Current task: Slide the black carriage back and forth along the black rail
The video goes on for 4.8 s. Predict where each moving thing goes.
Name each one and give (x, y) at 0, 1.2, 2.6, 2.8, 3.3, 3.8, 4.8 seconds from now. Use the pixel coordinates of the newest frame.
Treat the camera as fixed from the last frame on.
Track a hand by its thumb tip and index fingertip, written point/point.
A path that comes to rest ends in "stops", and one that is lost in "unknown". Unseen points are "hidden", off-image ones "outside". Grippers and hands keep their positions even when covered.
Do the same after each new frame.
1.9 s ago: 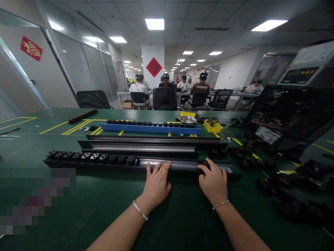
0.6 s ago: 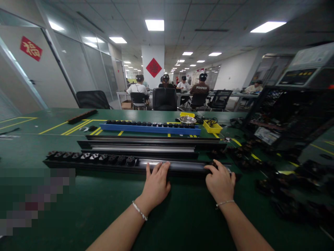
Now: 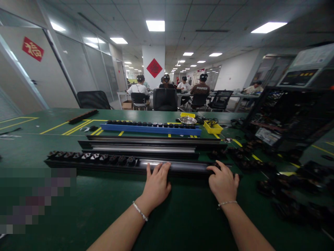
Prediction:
black rail carriage: (219, 167) (225, 167) (234, 168) (235, 168) (237, 169) (242, 169) (256, 174)
right hand: (215, 174)/(208, 169) (220, 168)/(214, 170) (228, 168)/(223, 167) (228, 168)/(223, 168) (230, 169)/(225, 166) (236, 171)/(229, 167) (250, 176)/(246, 171)

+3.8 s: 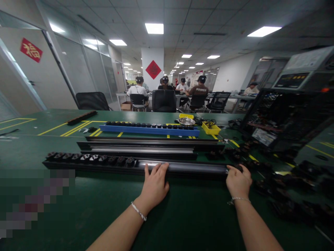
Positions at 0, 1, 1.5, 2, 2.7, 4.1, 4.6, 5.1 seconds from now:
black rail carriage: (239, 169) (253, 174) hidden hidden hidden hidden hidden hidden
black rail carriage: (130, 162) (130, 162) hidden hidden hidden (142, 161) (144, 161) (147, 161)
left hand: (165, 181)/(169, 164) (165, 181)/(169, 165) (143, 163)/(142, 156) (142, 163)/(141, 157) (141, 163)/(138, 155) (142, 163)/(137, 156) (145, 164)/(141, 158) (146, 164)/(144, 160)
right hand: (233, 171)/(227, 167) (247, 175)/(243, 171) (245, 174)/(245, 171) (222, 167)/(221, 163) (223, 167)/(220, 163) (225, 168)/(224, 163) (224, 169)/(222, 164) (224, 168)/(221, 165)

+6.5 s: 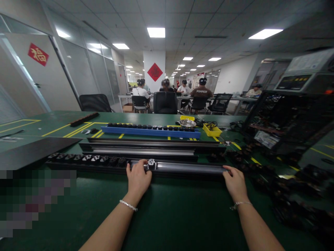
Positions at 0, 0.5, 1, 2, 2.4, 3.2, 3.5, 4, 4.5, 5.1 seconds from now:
black rail carriage: (152, 163) (155, 164) (157, 164) (161, 164) (164, 165) (166, 165) (166, 164) (168, 165) (172, 165) (174, 165)
left hand: (147, 171)/(148, 163) (148, 172)/(150, 163) (150, 173)/(152, 162) (152, 175)/(157, 162) (154, 175)/(160, 162) (156, 177)/(161, 164) (155, 176)/(160, 165) stops
right hand: (225, 172)/(223, 168) (225, 171)/(222, 168) (225, 172)/(222, 168) (211, 172)/(209, 164) (179, 183)/(171, 168) (177, 181)/(168, 170) (178, 181)/(169, 170) (180, 180)/(171, 170) (183, 178)/(174, 172) (186, 178)/(176, 170)

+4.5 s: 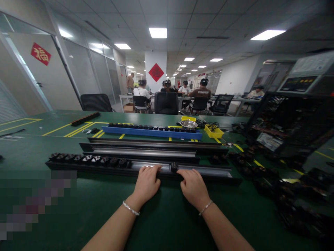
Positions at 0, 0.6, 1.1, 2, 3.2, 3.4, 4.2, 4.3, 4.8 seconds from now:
black rail carriage: (174, 167) (176, 167) (176, 166) (177, 167) (177, 167) (178, 167) (183, 167) (183, 167) (186, 168)
right hand: (184, 180)/(176, 173) (187, 180)/(177, 172) (189, 180)/(178, 172) (189, 181)/(178, 172) (189, 179)/(178, 173) (189, 181)/(180, 173) (192, 177)/(185, 174) (193, 177)/(185, 174) (195, 176)/(188, 174)

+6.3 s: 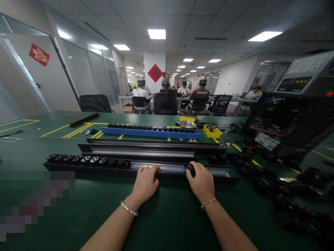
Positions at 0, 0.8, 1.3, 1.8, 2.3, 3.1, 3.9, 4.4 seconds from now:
black rail carriage: (190, 168) (194, 168) (194, 168) (194, 168) (197, 168) (199, 168) (202, 168) (205, 168)
right hand: (190, 170)/(190, 163) (191, 169)/(193, 164) (192, 169)/(193, 164) (192, 169)/(193, 164) (195, 169)/(196, 165) (197, 169)/(198, 165) (200, 169)/(201, 165) (204, 170)/(204, 165)

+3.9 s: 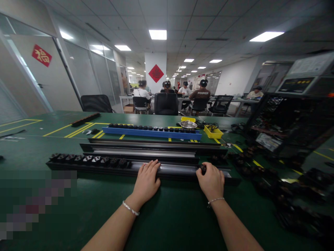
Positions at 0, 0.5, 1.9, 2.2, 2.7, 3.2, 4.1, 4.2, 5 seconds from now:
black rail carriage: (204, 169) (206, 169) (214, 169) (217, 169) (220, 170) (222, 170) (226, 170) (226, 170) (232, 170)
right hand: (201, 170)/(202, 165) (205, 170)/(205, 165) (212, 170)/(213, 166) (214, 170)/(216, 166) (217, 170)/(219, 166) unknown

